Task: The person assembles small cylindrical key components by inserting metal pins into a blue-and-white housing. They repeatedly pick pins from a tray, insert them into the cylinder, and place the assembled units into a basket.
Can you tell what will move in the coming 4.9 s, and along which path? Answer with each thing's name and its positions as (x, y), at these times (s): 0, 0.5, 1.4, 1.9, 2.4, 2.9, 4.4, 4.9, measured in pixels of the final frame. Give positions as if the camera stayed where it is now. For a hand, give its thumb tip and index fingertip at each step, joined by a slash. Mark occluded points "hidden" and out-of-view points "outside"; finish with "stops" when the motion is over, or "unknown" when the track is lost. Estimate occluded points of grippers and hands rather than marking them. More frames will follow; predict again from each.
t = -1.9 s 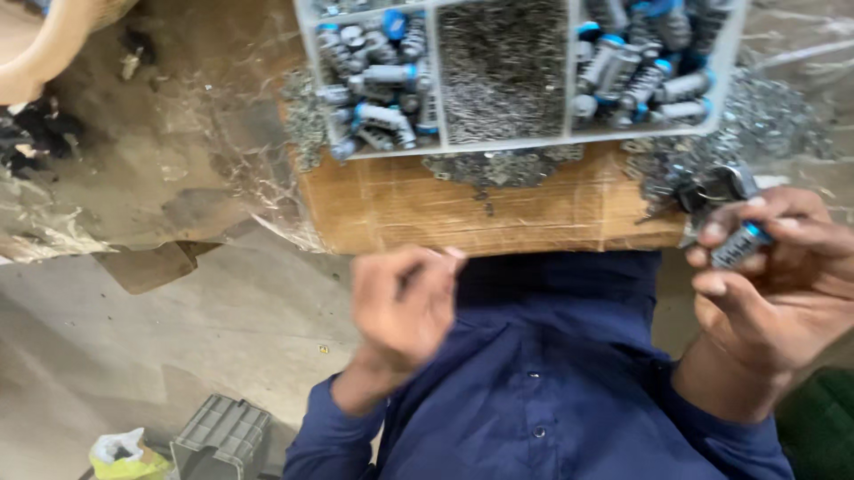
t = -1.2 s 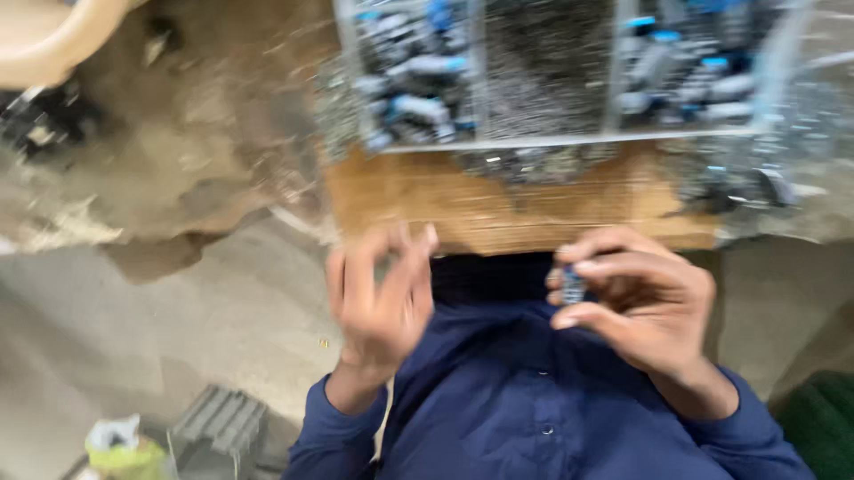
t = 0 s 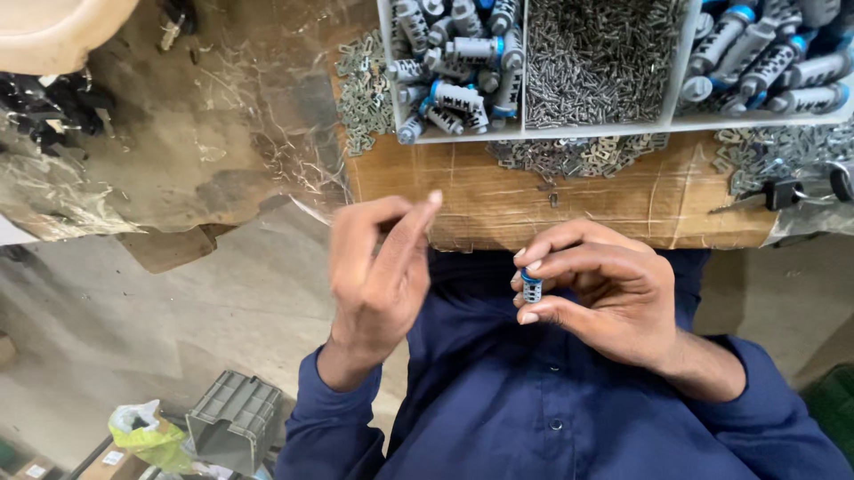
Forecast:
grey slotted lock cylinder with blue cap: (531, 284) (599, 255) (533, 295) (525, 287) (529, 270) (521, 269) (574, 249) (530, 279)
left hand: (419, 224)/(431, 199) (490, 210)/(503, 197) (510, 311)/(498, 273) (498, 304)/(496, 290) (511, 279)/(491, 264) (494, 274)/(498, 263) (544, 270)/(543, 263) (497, 292)/(491, 252)
right hand: (530, 303)/(532, 270) (593, 279)/(613, 238) (531, 308)/(525, 270) (526, 308)/(513, 263) (530, 294)/(522, 238) (522, 285)/(519, 235) (563, 273)/(575, 229) (536, 306)/(527, 264)

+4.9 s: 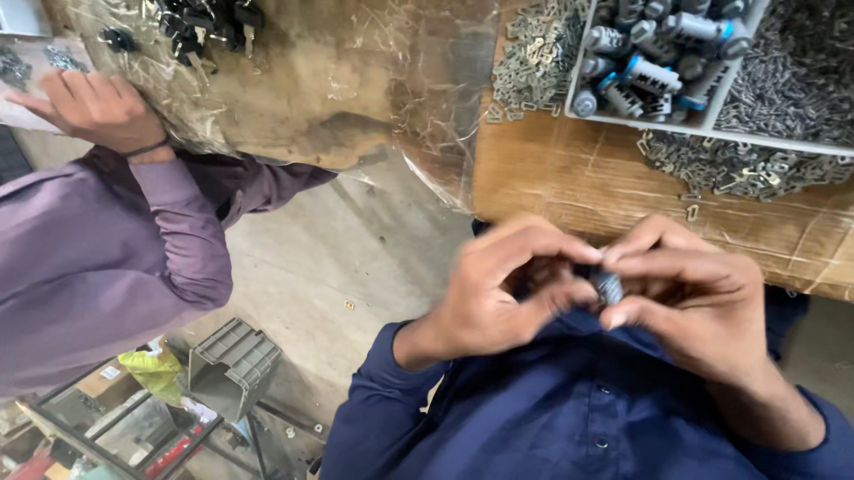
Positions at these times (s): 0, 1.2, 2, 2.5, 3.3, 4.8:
grey slotted lock cylinder with blue cap: (607, 285) (664, 283) (676, 302) (670, 296) (773, 347) (809, 339)
left hand: (584, 287)/(585, 246) (631, 278)/(645, 263) (664, 308)/(684, 304) (633, 318)/(698, 316) (744, 303)/(782, 279) (780, 306)/(830, 225)
right hand: (607, 314)/(609, 269) (659, 308)/(679, 264) (670, 324)/(689, 283) (662, 322)/(682, 280) (755, 361)/(794, 329) (789, 358)/(835, 325)

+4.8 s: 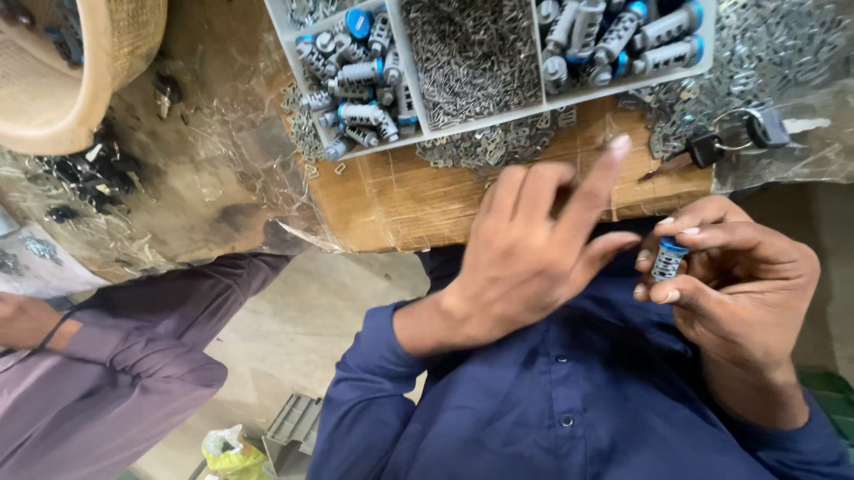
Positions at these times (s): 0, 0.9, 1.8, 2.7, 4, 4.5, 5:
grey slotted lock cylinder with blue cap: (667, 260) (654, 252) (602, 252) (586, 238) (583, 244) (602, 230) (580, 242)
left hand: (618, 242)/(609, 164) (527, 238)/(542, 212) (477, 141)/(493, 111) (429, 104)/(416, 94) (546, 262)/(527, 255) (558, 265)/(536, 253) (556, 258)/(525, 261)
right hand: (659, 283)/(681, 241) (643, 277)/(670, 230) (603, 282)/(612, 235) (590, 257)/(596, 220) (575, 252)/(600, 226) (589, 236)/(615, 211) (575, 253)/(599, 233)

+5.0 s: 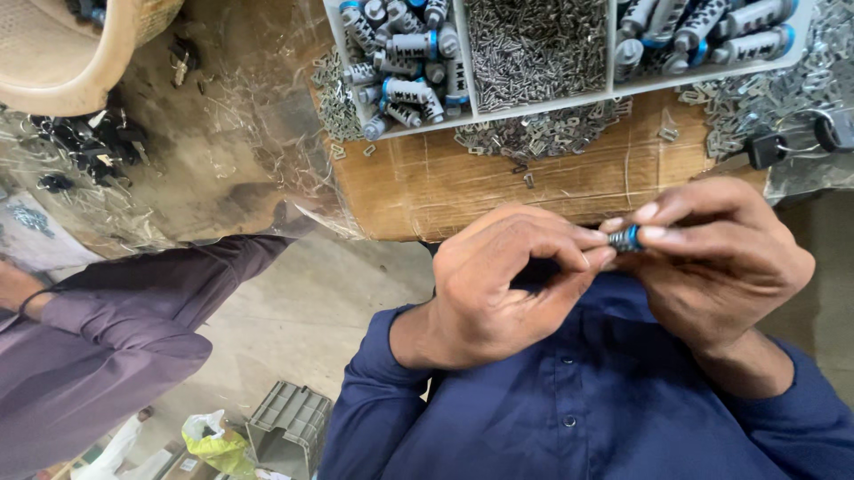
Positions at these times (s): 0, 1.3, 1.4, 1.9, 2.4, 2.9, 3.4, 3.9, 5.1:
grey slotted lock cylinder with blue cap: (622, 240) (604, 250) (607, 252) (625, 256) (687, 296) outside (557, 198) (558, 285) outside
black-headed keys on a ring: (797, 141) (797, 141) (797, 141) (797, 141) (797, 141) (787, 124) (451, 206) (477, 328) hidden
left hand: (605, 255)/(573, 256) (574, 263)/(575, 249) (575, 259)/(584, 251) (613, 264)/(634, 254) (711, 318)/(728, 269) (787, 152)/(809, 120) (485, 208)/(470, 189) (494, 334)/(504, 328) (540, 42)/(518, 28)
right hand: (615, 252)/(644, 233) (604, 267)/(614, 230) (604, 271)/(617, 230) (623, 274)/(640, 225) (698, 317)/(698, 269) outside (560, 186)/(564, 177) (575, 320)/(579, 259) outside

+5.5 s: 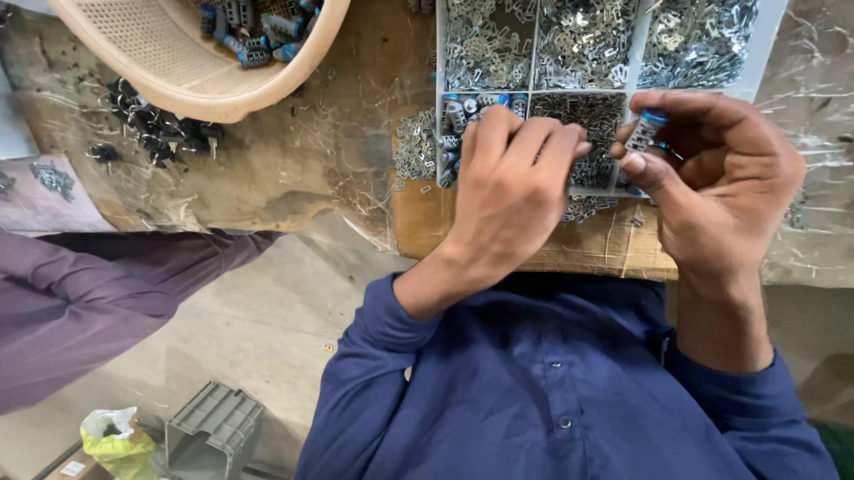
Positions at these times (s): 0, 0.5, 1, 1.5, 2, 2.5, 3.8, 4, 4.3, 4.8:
grey slotted lock cylinder with blue cap: (643, 132) (632, 145) (624, 149) (641, 130) (632, 135) (624, 144) (617, 141) (633, 126) (631, 133) (628, 143)
left hand: (580, 145)/(574, 134) (612, 151)/(612, 138) (606, 161)/(604, 144) (587, 124)/(592, 112) (607, 136)/(602, 123) (599, 158)/(588, 143) (603, 146)/(585, 127) (582, 145)/(576, 124) (588, 132)/(589, 117) (606, 137)/(590, 130)
right hand: (623, 147)/(656, 103) (614, 156)/(649, 133) (613, 156)/(637, 139) (624, 143)/(654, 103) (619, 147)/(651, 108) (610, 153)/(633, 124) (613, 148)/(633, 127) (624, 146)/(650, 102) (618, 154)/(649, 117) (611, 155)/(640, 129)

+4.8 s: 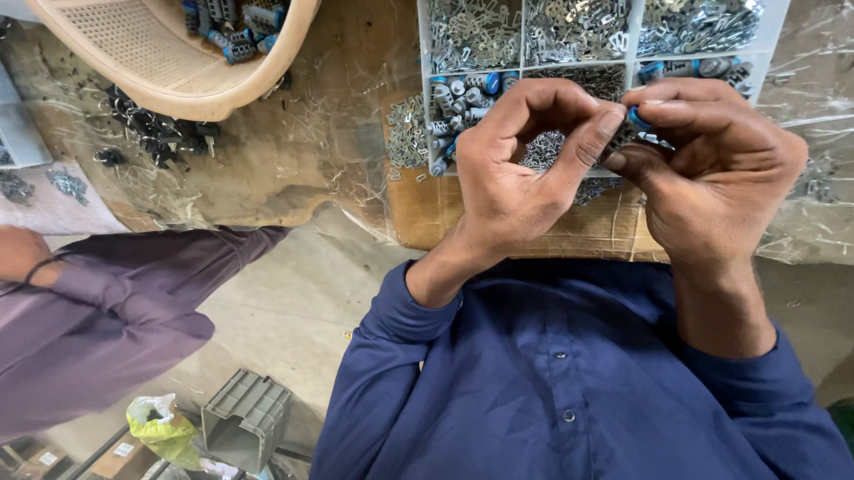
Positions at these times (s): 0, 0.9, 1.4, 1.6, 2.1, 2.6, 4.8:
grey slotted lock cylinder with blue cap: (630, 127) (635, 109) (637, 129) (633, 147) (647, 103) (630, 112) (820, 310)
left hand: (605, 123)/(587, 115) (606, 121)/(598, 111) (604, 138)/(595, 132) (604, 152)/(596, 142) (575, 115)/(566, 109) (605, 137)/(599, 120) (794, 240)/(819, 232)
right hand: (612, 140)/(643, 112) (623, 126)/(657, 92) (619, 143)/(662, 115) (620, 152)/(649, 131) (635, 127)/(668, 76) (616, 130)/(647, 97) (802, 332)/(850, 305)

